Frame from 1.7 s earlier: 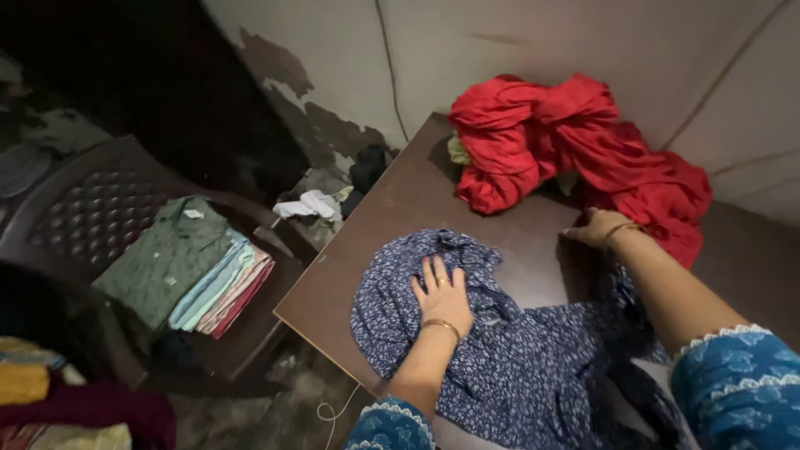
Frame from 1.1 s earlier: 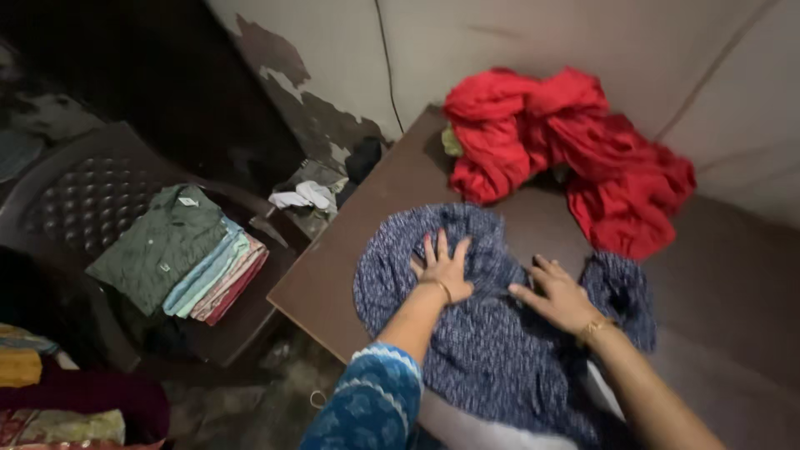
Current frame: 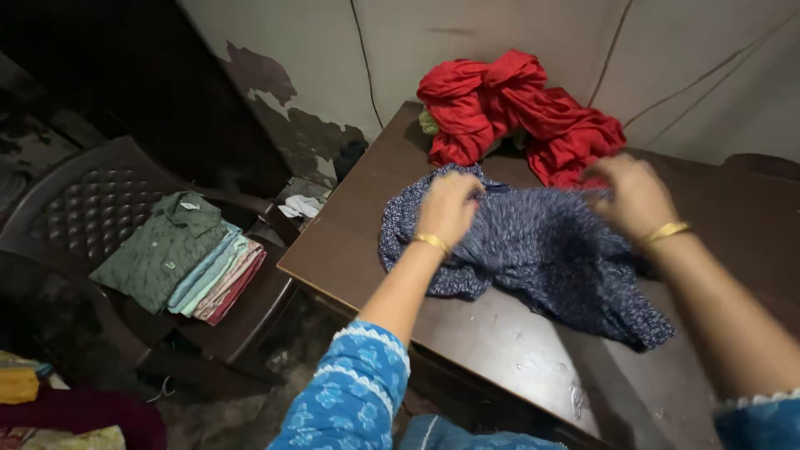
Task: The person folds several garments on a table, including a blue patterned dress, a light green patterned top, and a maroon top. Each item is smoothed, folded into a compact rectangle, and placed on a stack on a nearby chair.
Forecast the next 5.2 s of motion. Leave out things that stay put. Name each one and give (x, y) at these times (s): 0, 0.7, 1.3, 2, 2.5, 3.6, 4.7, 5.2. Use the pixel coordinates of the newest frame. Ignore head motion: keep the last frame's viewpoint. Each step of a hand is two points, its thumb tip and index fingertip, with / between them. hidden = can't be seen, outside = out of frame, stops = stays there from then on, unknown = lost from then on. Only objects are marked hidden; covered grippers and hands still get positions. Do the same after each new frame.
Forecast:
blue patterned dress: (525, 244) (519, 235) (486, 217) (477, 220) (518, 222) (614, 49) (520, 221) (484, 217)
left hand: (477, 204)/(479, 192) (466, 201)/(461, 184) (353, 136)/(352, 127) (419, 144)/(417, 109) (511, 116)/(497, 113) (339, 6)/(356, 28) (463, 273)/(461, 251) (375, 249)/(379, 222)
right hand: (588, 204)/(585, 178) (590, 169)/(591, 159) (602, 156)/(610, 145) (498, 116)/(497, 124) (508, 167)/(534, 113) (735, 126)/(733, 119) (542, 268)/(540, 257) (407, 253)/(402, 241)

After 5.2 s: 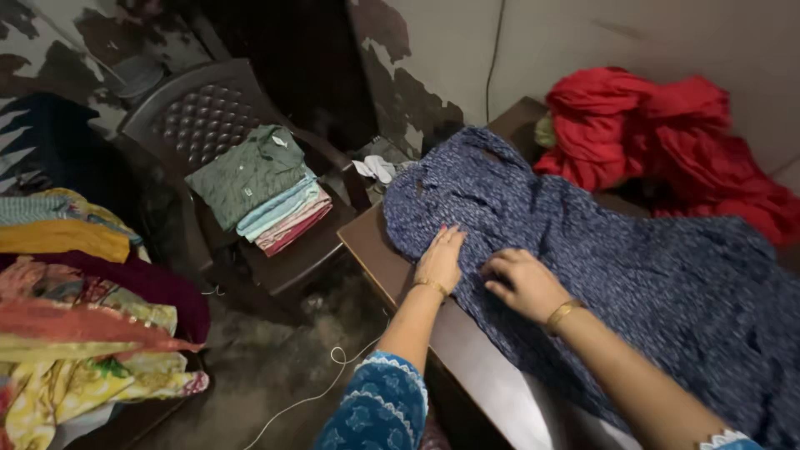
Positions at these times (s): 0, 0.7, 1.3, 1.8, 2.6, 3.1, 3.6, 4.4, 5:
blue patterned dress: (594, 275) (513, 252) (511, 247) (500, 255) (569, 288) (638, 346) (697, 385) (597, 310) (600, 291)
left hand: (449, 260)/(463, 232) (411, 192)/(407, 178) (431, 158)/(424, 139) (480, 183)/(482, 177) (531, 256)/(526, 223) (616, 336)/(616, 295) (617, 332)/(604, 291) (528, 236)/(512, 208) (473, 283)/(489, 271)
right hand: (490, 285)/(487, 269) (452, 206)/(453, 199) (428, 237)/(430, 202) (461, 214)/(468, 186) (613, 275)/(636, 249) (731, 380)/(766, 355) (796, 430)/outside (594, 304)/(628, 279) (505, 335)/(526, 308)

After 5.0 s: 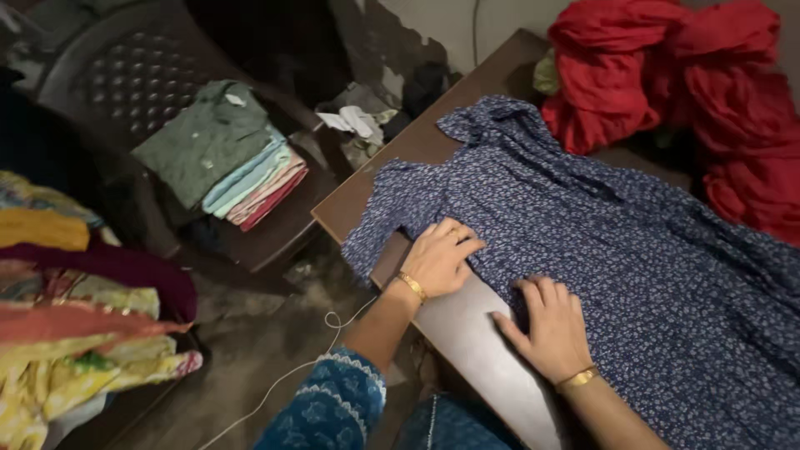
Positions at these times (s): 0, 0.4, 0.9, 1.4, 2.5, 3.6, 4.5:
blue patterned dress: (600, 262) (592, 259) (567, 233) (545, 245) (504, 253) (458, 254) (498, 249)
left hand: (462, 262)/(478, 248) (378, 210)/(384, 198) (327, 189)/(302, 152) (277, 181)/(239, 148) (324, 226)/(312, 209) (284, 240)/(273, 233) (336, 211)/(335, 213)
right hand: (501, 316)/(521, 285) (512, 279)/(521, 268) (511, 283)/(501, 254) (509, 304)/(506, 304) (381, 221)/(379, 216) (351, 123)/(360, 120) (438, 240)/(417, 248)

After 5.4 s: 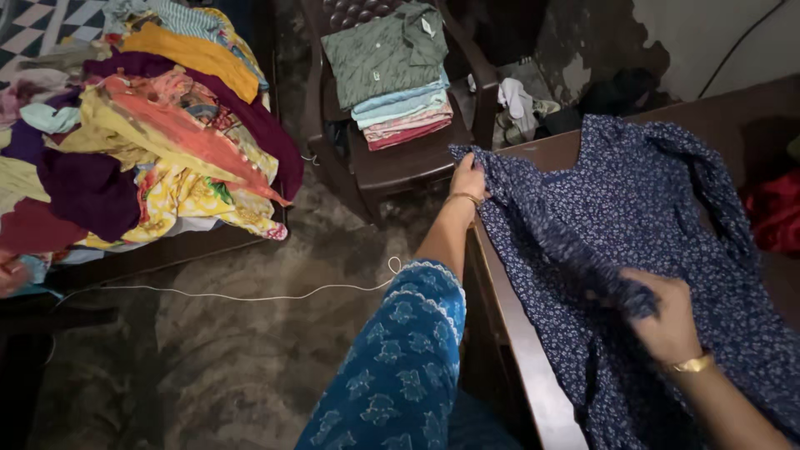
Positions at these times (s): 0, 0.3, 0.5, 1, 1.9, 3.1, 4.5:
blue patterned dress: (650, 294) (652, 286) (647, 286) (651, 293) (660, 300) outside (715, 447)
left hand: (484, 163)/(477, 150) (490, 173)/(466, 144) (488, 177)/(467, 143) (484, 178)/(467, 140) (534, 191)/(543, 177) (665, 375)/(680, 333) (639, 440)/(645, 433)
right hand: (623, 289)/(615, 273) (581, 308)/(600, 322) (587, 280)/(595, 252) (586, 330)/(575, 311) (610, 339)/(612, 300) outside outside

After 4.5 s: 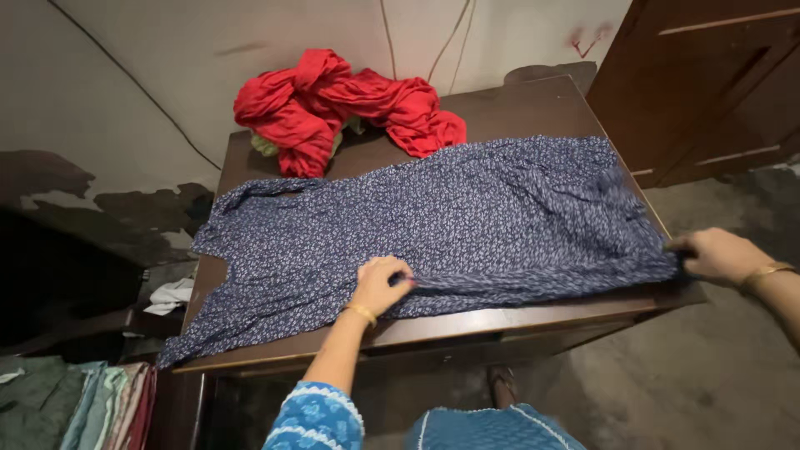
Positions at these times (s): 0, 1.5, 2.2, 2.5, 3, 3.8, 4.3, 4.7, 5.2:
blue patterned dress: (425, 238) (447, 238) (446, 238) (451, 243) (451, 245) (452, 249) (445, 261) (458, 260) (457, 264)
left hand: (409, 282)/(408, 276) (416, 277)/(412, 261) (418, 279)/(413, 250) (423, 292)/(417, 257) (417, 231)/(408, 212) (409, 187)/(403, 180) (419, 236)/(418, 230) (450, 234)/(442, 217) (467, 242)/(448, 212)
right hand: (692, 263)/(671, 245) (652, 247)/(633, 229) (596, 257)/(589, 222) (607, 274)/(604, 232) (611, 203)/(602, 189) (611, 146)/(612, 137) (665, 203)/(654, 194) (595, 212)/(589, 193) (599, 208)/(605, 179)

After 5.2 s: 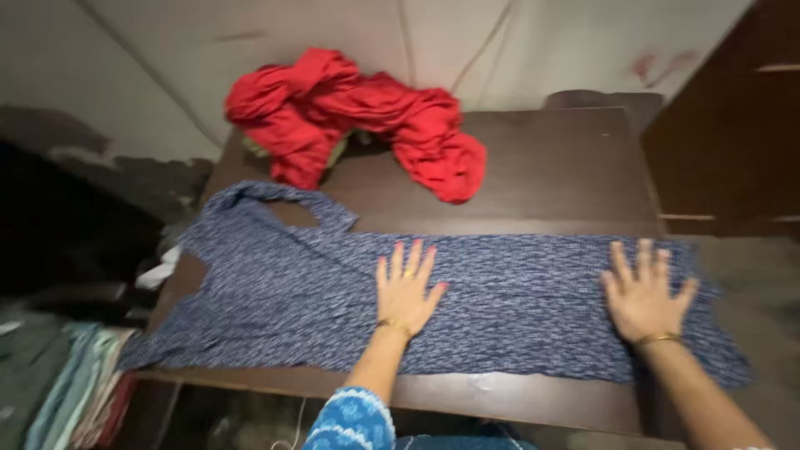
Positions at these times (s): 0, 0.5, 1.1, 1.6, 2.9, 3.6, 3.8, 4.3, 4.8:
blue patterned dress: (431, 304) (385, 301) (320, 296) (297, 300) (297, 290) (293, 304) (320, 298) (332, 296) (305, 290)
left hand: (444, 286)/(430, 248) (225, 250)/(219, 234) (209, 229)/(211, 222) (168, 258)/(169, 250) (159, 272)/(156, 267) (157, 257)/(166, 253) (166, 260)/(172, 250) (232, 280)/(223, 250) (191, 278)/(177, 280)
right hand: (604, 275)/(619, 243) (345, 235)/(347, 223) (237, 224)/(237, 207) (237, 235)/(229, 210) (200, 295)/(213, 286) (207, 290)/(212, 286) (267, 266)/(273, 256) (241, 290)/(248, 257) (177, 344)/(190, 274)

